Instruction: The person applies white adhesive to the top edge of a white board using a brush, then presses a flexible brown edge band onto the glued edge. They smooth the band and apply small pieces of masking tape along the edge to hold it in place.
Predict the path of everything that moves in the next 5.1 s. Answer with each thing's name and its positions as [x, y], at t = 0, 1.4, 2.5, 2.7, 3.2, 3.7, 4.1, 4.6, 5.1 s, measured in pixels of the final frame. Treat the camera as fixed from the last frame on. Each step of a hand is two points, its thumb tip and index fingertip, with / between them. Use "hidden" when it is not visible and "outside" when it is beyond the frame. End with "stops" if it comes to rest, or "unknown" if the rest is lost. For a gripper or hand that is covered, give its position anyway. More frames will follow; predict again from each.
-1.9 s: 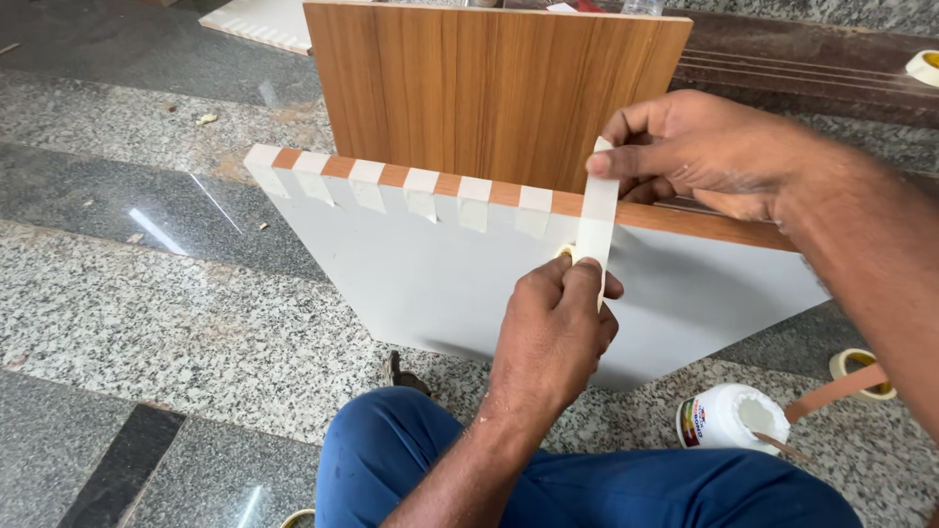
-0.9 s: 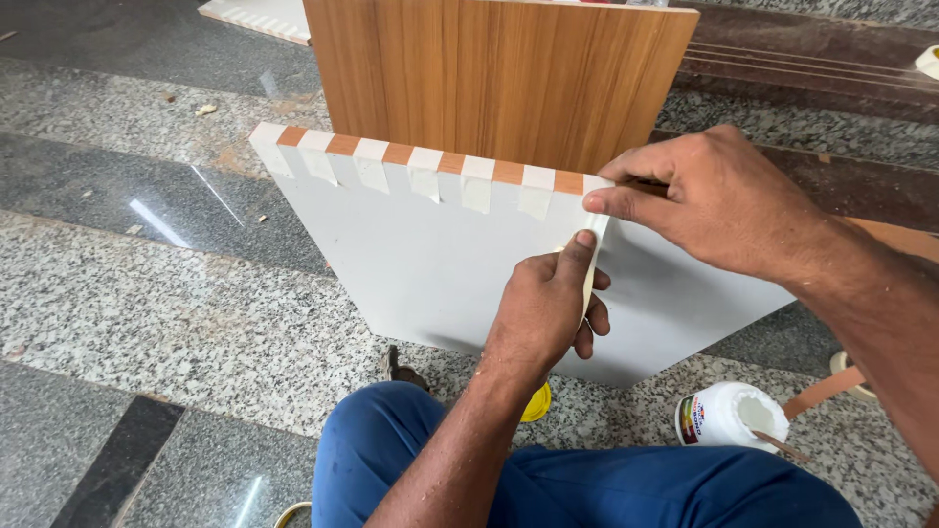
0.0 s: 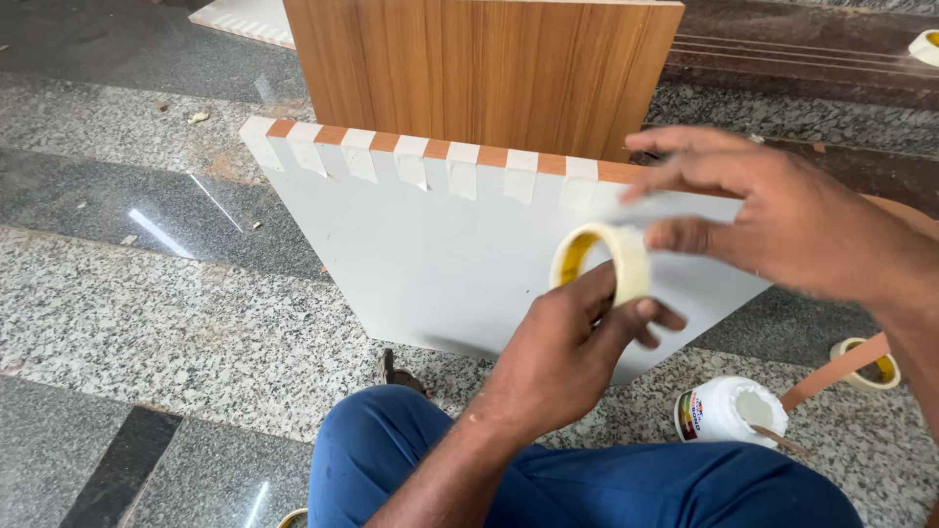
white board: [481, 252] [482, 261] [448, 243] [403, 242] [391, 244] [386, 250] stops
masking tape roll: [600, 270] [622, 286] [589, 362] [577, 360] [507, 292] [520, 281] [539, 267] [539, 286] [539, 281]
brown edge band: [624, 173] [665, 189] [563, 169] [518, 164] [533, 168] [589, 206] [589, 206] [589, 206] [532, 190]
left hand: [643, 308]/[654, 307] [626, 237]/[646, 284] [590, 325]/[617, 362] [575, 318]/[601, 357] [517, 294]/[543, 292] [548, 243]/[560, 283] [533, 248]/[562, 286] [534, 249]/[560, 297] [537, 241]/[561, 292]
right hand: [644, 237]/[627, 193] [634, 207]/[641, 194] [522, 206]/[563, 173] [465, 194]/[498, 167] [493, 196]/[516, 174] [559, 139]/[563, 147] [552, 147]/[563, 150] [550, 175]/[557, 185] [538, 221]/[564, 222]

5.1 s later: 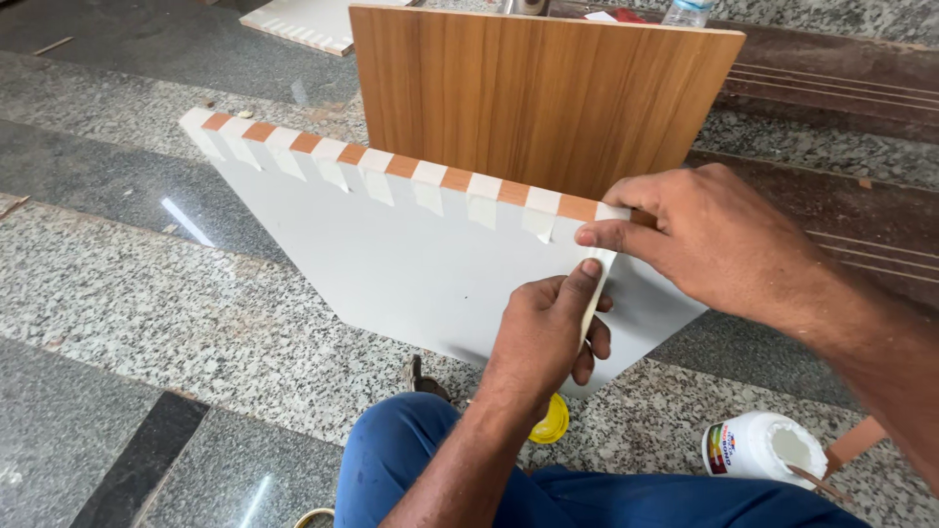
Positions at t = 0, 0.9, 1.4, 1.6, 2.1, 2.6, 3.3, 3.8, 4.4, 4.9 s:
white board: [440, 261] [465, 244] [466, 251] [466, 251] [466, 251] [466, 251] [461, 254] [472, 272] [505, 241] [508, 236]
masking tape roll: [590, 301] [600, 429] [681, 288] [653, 307] [650, 291] [642, 323] [661, 410] [321, 381] [406, 395] [406, 395]
brown edge band: [587, 210] [656, 201] [661, 204] [661, 204] [661, 204] [661, 204] [642, 207] [712, 264] [762, 230] [759, 231]
left hand: [592, 260]/[610, 314] [609, 393]/[622, 431] [723, 316]/[715, 330] [690, 295]/[681, 339] [659, 274]/[674, 323] [650, 281]/[663, 339] [661, 339]/[680, 388] [337, 378]/[330, 390] [717, 255]/[746, 217] [698, 247]/[738, 227]
right hand: [593, 241]/[618, 244] [689, 237]/[708, 231] [716, 262]/[706, 258] [720, 191]/[704, 204] [664, 191]/[667, 191] [672, 199]/[659, 203] [649, 266]/[686, 226] [717, 309]/[739, 260] [779, 280]/[780, 231] [753, 282]/[773, 233]

